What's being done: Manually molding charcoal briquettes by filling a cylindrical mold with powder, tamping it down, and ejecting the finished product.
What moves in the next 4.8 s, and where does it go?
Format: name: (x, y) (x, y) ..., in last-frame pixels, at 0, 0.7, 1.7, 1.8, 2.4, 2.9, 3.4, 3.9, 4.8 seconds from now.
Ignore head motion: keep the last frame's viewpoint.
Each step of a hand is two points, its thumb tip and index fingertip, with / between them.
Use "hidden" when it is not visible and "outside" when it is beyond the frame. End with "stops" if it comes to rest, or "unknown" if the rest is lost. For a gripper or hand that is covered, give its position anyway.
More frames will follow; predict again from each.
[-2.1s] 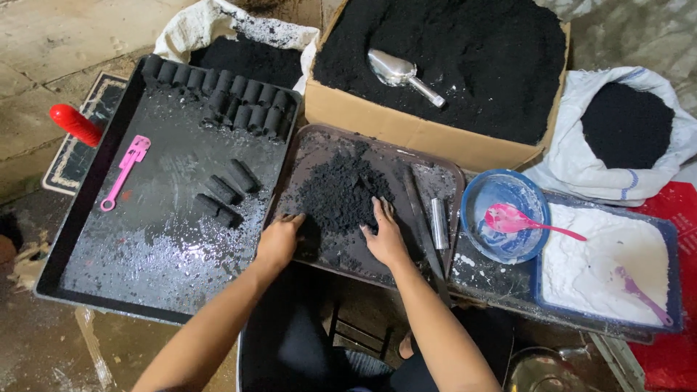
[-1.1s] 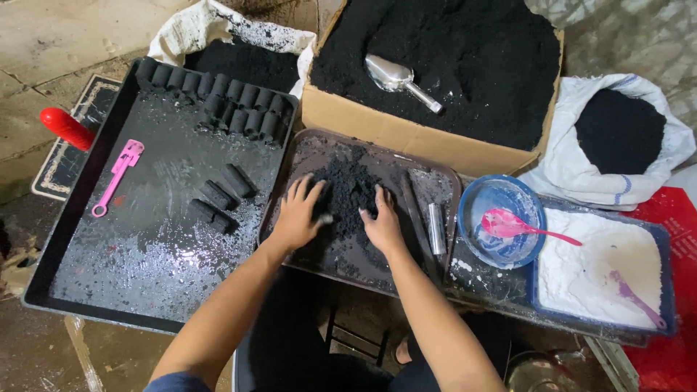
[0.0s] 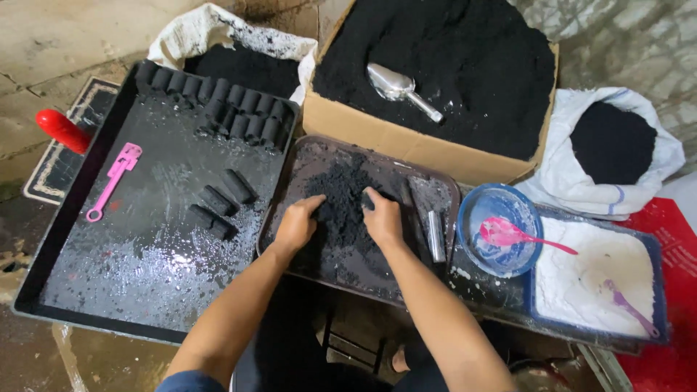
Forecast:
left hand: (310, 220)/(326, 196) (326, 220)/(306, 193) (336, 174)/(331, 166) (345, 171)/(342, 166) (354, 155)/(354, 156) (352, 171)/(350, 165) (347, 199)/(341, 178) (363, 254)/(363, 245) (359, 263)/(363, 247)
right hand: (366, 212)/(367, 193) (366, 219)/(371, 190) (368, 185)/(374, 172) (361, 185)/(364, 174) (356, 164)/(356, 153) (353, 183)/(356, 168) (357, 201)/(359, 182) (414, 255)/(413, 243) (423, 254)/(440, 233)

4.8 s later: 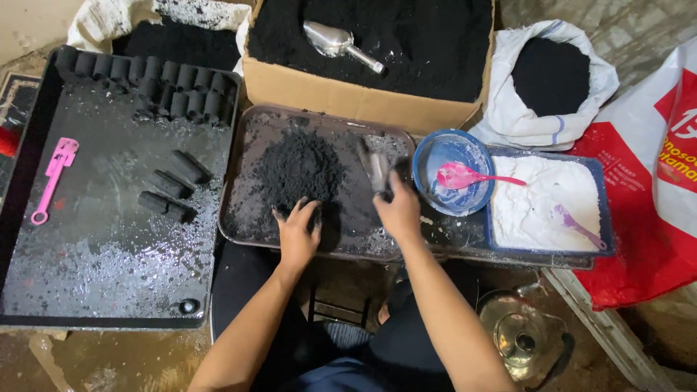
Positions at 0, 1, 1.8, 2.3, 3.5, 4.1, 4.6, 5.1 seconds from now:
shiny metal tube mold: (380, 175) (340, 193) (342, 200) (350, 199) (350, 197) (362, 197) stops
left hand: (318, 220)/(319, 204) (315, 195)/(314, 192) (337, 197)/(320, 178) (347, 198)/(335, 182) (357, 204)/(346, 177) (358, 208)/(358, 179) (357, 213)/(360, 185) (331, 216)/(337, 191)
right hand: (374, 199)/(390, 177) (361, 207)/(373, 194) (361, 207)/(361, 203) (374, 203)/(374, 201) (375, 212)/(376, 205) (357, 204)/(364, 181) (361, 201)/(369, 181) (365, 205)/(365, 182)

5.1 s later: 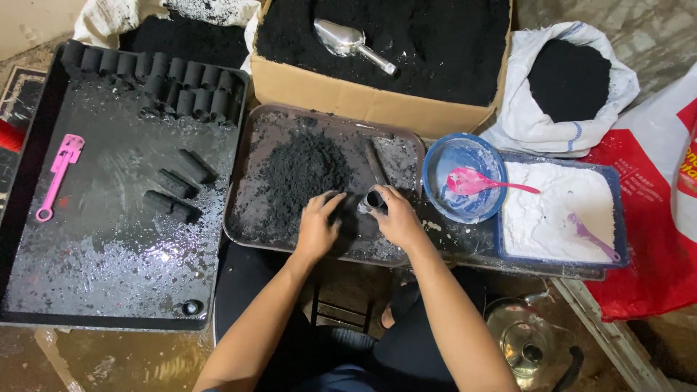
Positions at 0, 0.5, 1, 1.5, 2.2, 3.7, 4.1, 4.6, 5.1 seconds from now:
left hand: (337, 222)/(345, 197) (367, 219)/(369, 191) (363, 216)/(361, 197) (338, 206)/(336, 193) (301, 232)/(300, 225) (360, 219)/(366, 195) (337, 192)/(332, 165) (318, 185)/(320, 171) (326, 209)/(337, 188)
right hand: (373, 212)/(374, 189) (370, 213)/(376, 192) (310, 189)/(318, 170) (316, 191)/(327, 174) (291, 184)/(317, 158) (365, 215)/(366, 193) (363, 211)/(370, 193) (366, 212)/(371, 202) (367, 214)/(372, 203)

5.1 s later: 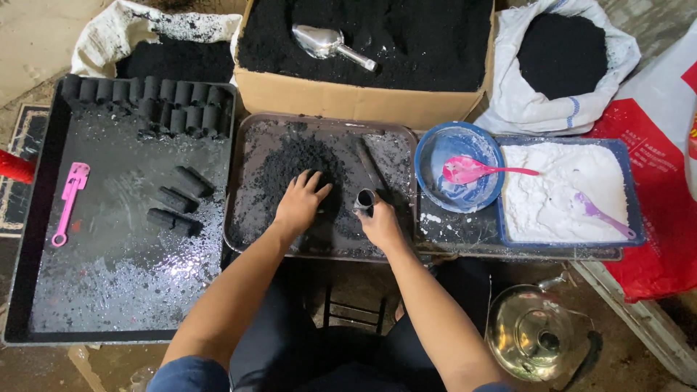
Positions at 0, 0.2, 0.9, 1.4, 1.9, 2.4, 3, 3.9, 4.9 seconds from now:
left hand: (318, 211)/(327, 188) (309, 199)/(318, 194) (310, 203)/(314, 172) (305, 207)/(296, 181) (308, 194)/(307, 184) (299, 186)/(307, 179) (311, 203)/(321, 193) (305, 194)/(309, 191) (352, 184)/(358, 188)

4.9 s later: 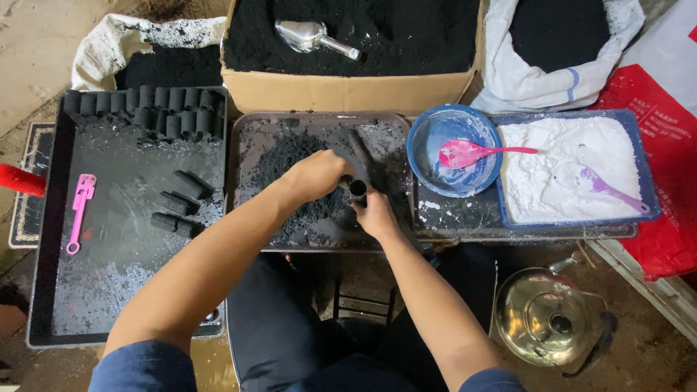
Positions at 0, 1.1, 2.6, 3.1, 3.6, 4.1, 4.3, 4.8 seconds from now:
left hand: (340, 174)/(348, 178) (350, 180)/(351, 185) (352, 181)/(351, 186) (355, 188)/(349, 188) (354, 178)/(370, 178) (354, 190)/(375, 183) (346, 166)/(367, 173) (327, 224)/(334, 198)

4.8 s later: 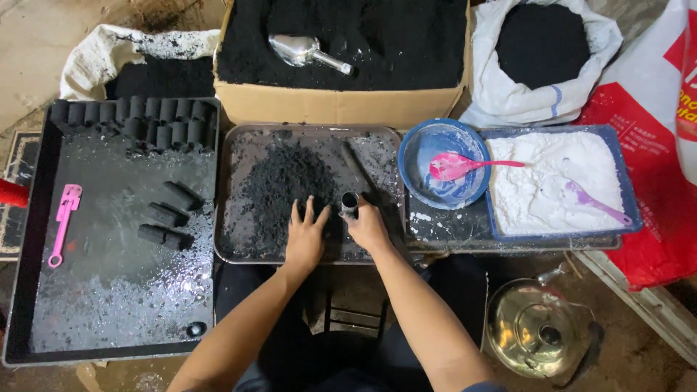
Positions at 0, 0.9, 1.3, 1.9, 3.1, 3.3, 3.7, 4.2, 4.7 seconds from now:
left hand: (318, 236)/(326, 209) (328, 197)/(341, 194) (338, 191)/(342, 197) (346, 189)/(346, 199) (339, 194)/(371, 190) (338, 194)/(372, 187) (333, 192)/(355, 177) (313, 230)/(330, 212) (302, 221)/(309, 217)

